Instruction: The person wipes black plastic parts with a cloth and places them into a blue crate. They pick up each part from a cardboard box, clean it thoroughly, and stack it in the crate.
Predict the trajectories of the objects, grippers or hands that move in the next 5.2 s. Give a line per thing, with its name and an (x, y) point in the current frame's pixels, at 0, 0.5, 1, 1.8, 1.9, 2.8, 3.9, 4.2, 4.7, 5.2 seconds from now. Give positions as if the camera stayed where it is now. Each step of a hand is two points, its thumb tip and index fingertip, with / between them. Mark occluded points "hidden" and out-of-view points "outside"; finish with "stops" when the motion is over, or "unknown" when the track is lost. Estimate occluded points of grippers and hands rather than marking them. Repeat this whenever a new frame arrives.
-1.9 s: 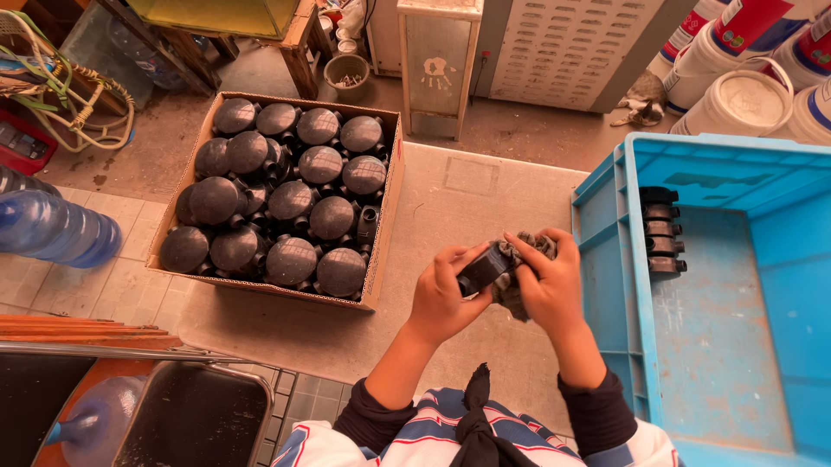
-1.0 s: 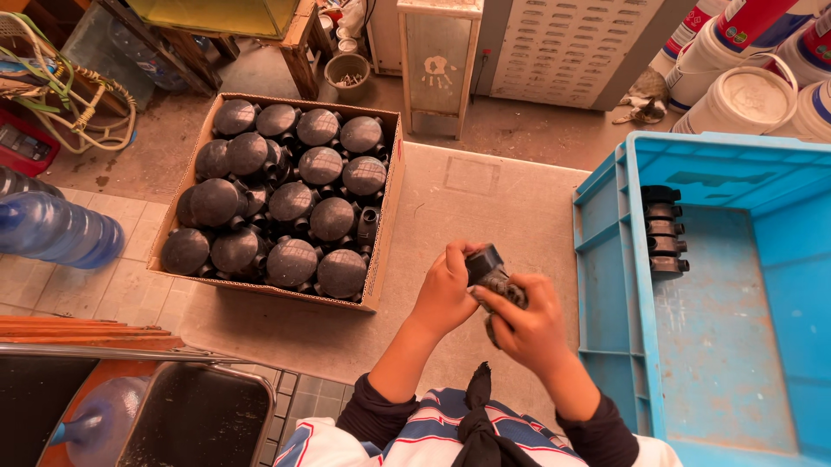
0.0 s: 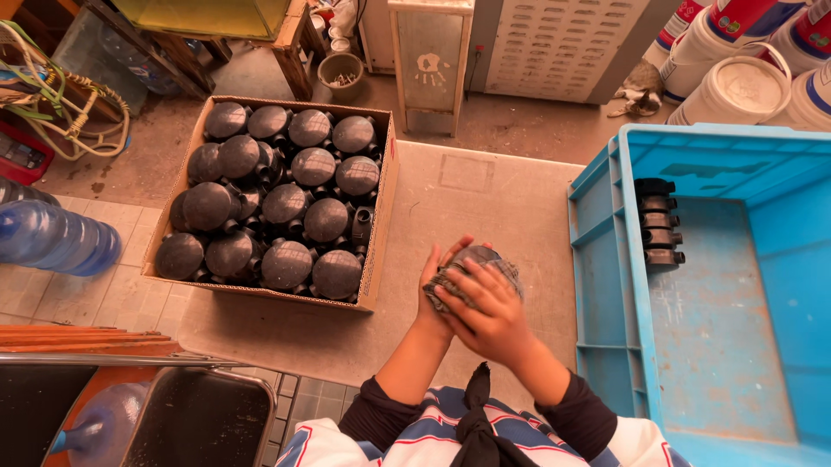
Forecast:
round black plastic part: (465, 272) (460, 270) (478, 292) (485, 274) (477, 274) (491, 291) (482, 264) (531, 281) (506, 311) (482, 288)
gray knitted cloth: (475, 272) (469, 262) (515, 300) (516, 261) (504, 259) (527, 285) (565, 363) (580, 331) (625, 359) (534, 331)
left hand: (439, 253)/(471, 246) (452, 260)/(469, 258) (452, 267)/(491, 256) (477, 288)/(470, 242) (479, 283)/(480, 241) (463, 268)/(495, 263) (449, 252)/(487, 237) (503, 279)/(527, 265) (501, 303)/(509, 285) (450, 273)/(480, 284)
right hand: (442, 317)/(437, 300) (455, 297)/(445, 275) (502, 247)/(505, 245) (519, 268)/(525, 252) (512, 260)/(512, 245) (518, 252)/(513, 252) (534, 332)/(526, 313) (513, 338)/(511, 315) (565, 315)/(563, 296) (517, 305)/(520, 294)

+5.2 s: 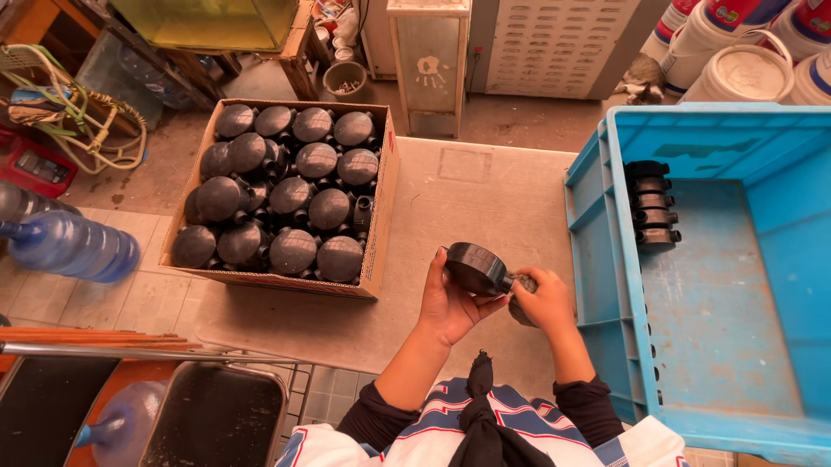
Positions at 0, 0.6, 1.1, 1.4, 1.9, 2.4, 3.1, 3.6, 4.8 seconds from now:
round black plastic part: (476, 269) (458, 263) (463, 245) (471, 249) (507, 265) (517, 250) (498, 265) (504, 267) (710, 276)
gray knitted cloth: (522, 298) (489, 259) (519, 318) (511, 316) stops
left hand: (445, 253)/(475, 266) (445, 252)/(455, 257) (441, 238)/(454, 246) (474, 256)/(459, 243) (499, 307)/(469, 237) (494, 291)/(459, 235) (495, 317)/(450, 249) (495, 304)/(452, 238) (733, 284)/(666, 276)
right hand: (513, 288)/(516, 277) (486, 282)/(492, 258) (515, 313)/(515, 297) (543, 271)/(533, 267) (548, 284)/(537, 244) (561, 278)/(554, 245) (511, 301)/(492, 275) (527, 308)/(502, 305) (740, 263)/(716, 269)

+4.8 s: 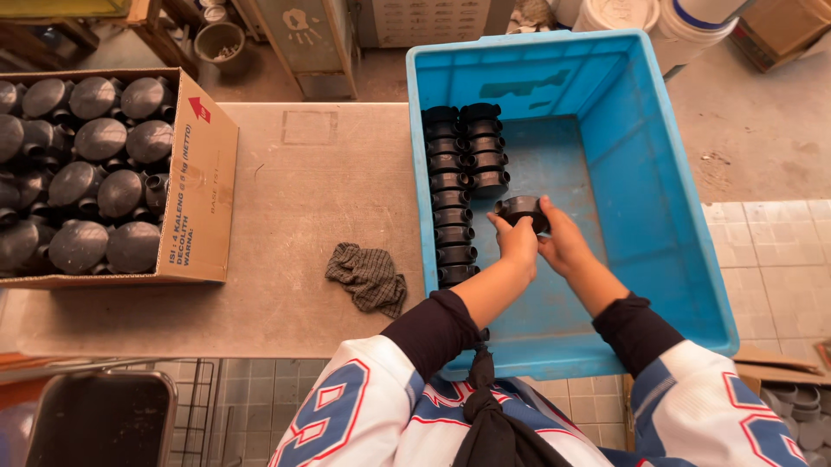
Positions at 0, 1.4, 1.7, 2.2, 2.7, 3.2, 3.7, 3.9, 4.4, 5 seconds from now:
round black plastic part: (522, 214) (493, 195) stops
left hand: (533, 220)/(488, 219) (514, 187)/(479, 196) (509, 185)/(476, 194) (511, 180)/(479, 189) (511, 180)/(483, 188) stops
right hand: (544, 198)/(534, 206) (503, 183)/(500, 188) (504, 182)/(503, 186) (508, 179)/(504, 189) (517, 182)/(513, 200) (512, 181)/(506, 198) (516, 184)/(511, 198) (524, 187)/(518, 201) (542, 197)/(530, 199) (320, 190)/(318, 175)

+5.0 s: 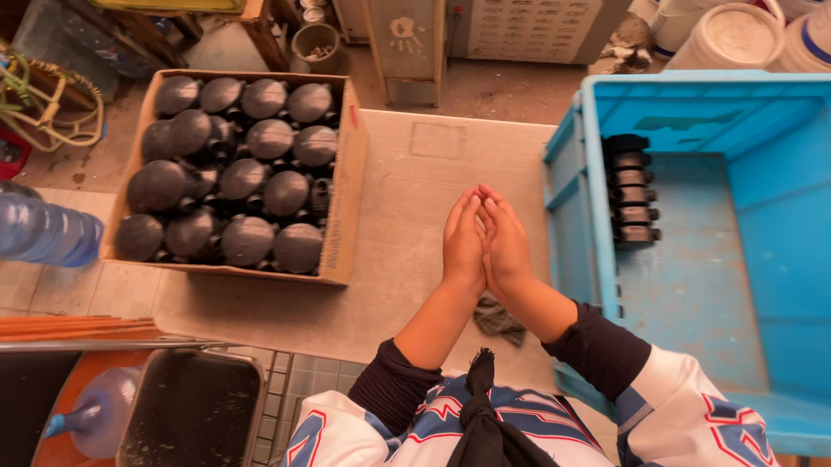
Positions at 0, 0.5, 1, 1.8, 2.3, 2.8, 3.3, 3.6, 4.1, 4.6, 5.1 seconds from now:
gray knitted cloth: (499, 319) (499, 319) (499, 319) (499, 319) (499, 319) (483, 291) (448, 289) (450, 269) (447, 273) (426, 258) (465, 258)
round black plastic part: (190, 131) (190, 131) (190, 131) (242, 134) (371, 198) (424, 274) (431, 288) (444, 291) (433, 277) (433, 261) (440, 257)
right hand: (490, 213)/(482, 197) (341, 180)/(340, 171) (244, 129)/(257, 130) (265, 129)/(260, 119) (395, 196)/(381, 188) (462, 293)/(469, 270) (438, 301)/(453, 297) (446, 268)/(460, 262) (422, 306)/(423, 301) (416, 285)/(403, 268) (483, 234)/(477, 225)

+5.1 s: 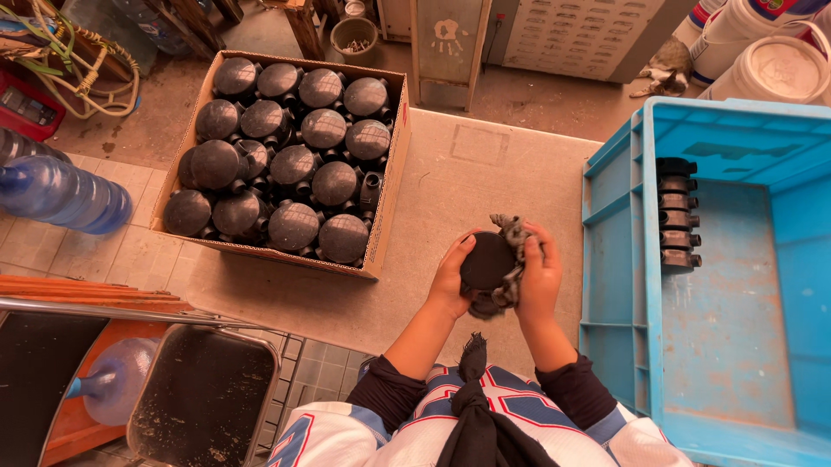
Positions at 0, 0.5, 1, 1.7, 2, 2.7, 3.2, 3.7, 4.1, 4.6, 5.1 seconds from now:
gray knitted cloth: (509, 265) (505, 272) (474, 260) (482, 270) (486, 261) (538, 283) (497, 260) (529, 275) (519, 253) (493, 264) (471, 256)
round black plastic part: (487, 262) (482, 269) (468, 271) (472, 258) (471, 268) (467, 248) (471, 257) (466, 241) (498, 273) (493, 297) (485, 255)
left hand: (475, 244)/(483, 234) (477, 239)/(490, 253) (441, 245)/(491, 237) (456, 241)/(491, 237) (464, 243)/(492, 239) (461, 233)/(460, 242) (468, 240)/(463, 238) (438, 225)/(451, 212) (491, 269)/(502, 240) (496, 264)/(512, 250) (457, 249)/(493, 235)
right hand: (534, 243)/(526, 233) (511, 241)/(519, 247) (473, 279)/(474, 252) (480, 298)/(477, 290) (484, 269)/(481, 244) (475, 290)/(473, 284) (506, 251)/(493, 243) (557, 257)/(549, 243) (541, 246)/(523, 234) (504, 269)/(498, 248) (463, 294)/(452, 272)

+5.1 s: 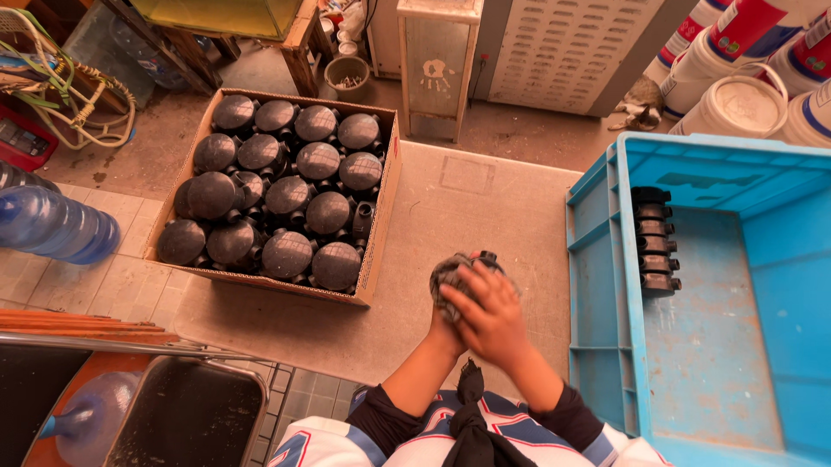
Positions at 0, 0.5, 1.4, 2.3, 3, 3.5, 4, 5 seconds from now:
gray knitted cloth: (461, 280) (515, 285) (519, 277) (497, 311) (507, 304) (488, 318) (531, 292) (519, 314)
round black plastic part: (475, 279) (482, 301) (471, 288) (476, 286) (483, 302) (485, 298) (470, 297) (493, 323)
left hand: (448, 274)/(482, 260) (457, 273)/(490, 266) (495, 322)/(472, 266) (492, 309)/(461, 264) (503, 330)/(472, 284) (462, 315)/(497, 276) (445, 275)/(479, 279) (514, 361)/(500, 288)
right hand: (455, 318)/(443, 296) (512, 266)/(512, 265) (521, 292)/(520, 271) (496, 331)/(487, 310) (499, 325)/(491, 307) (475, 340)/(471, 325) (534, 281)/(537, 271) (514, 309)/(515, 300)

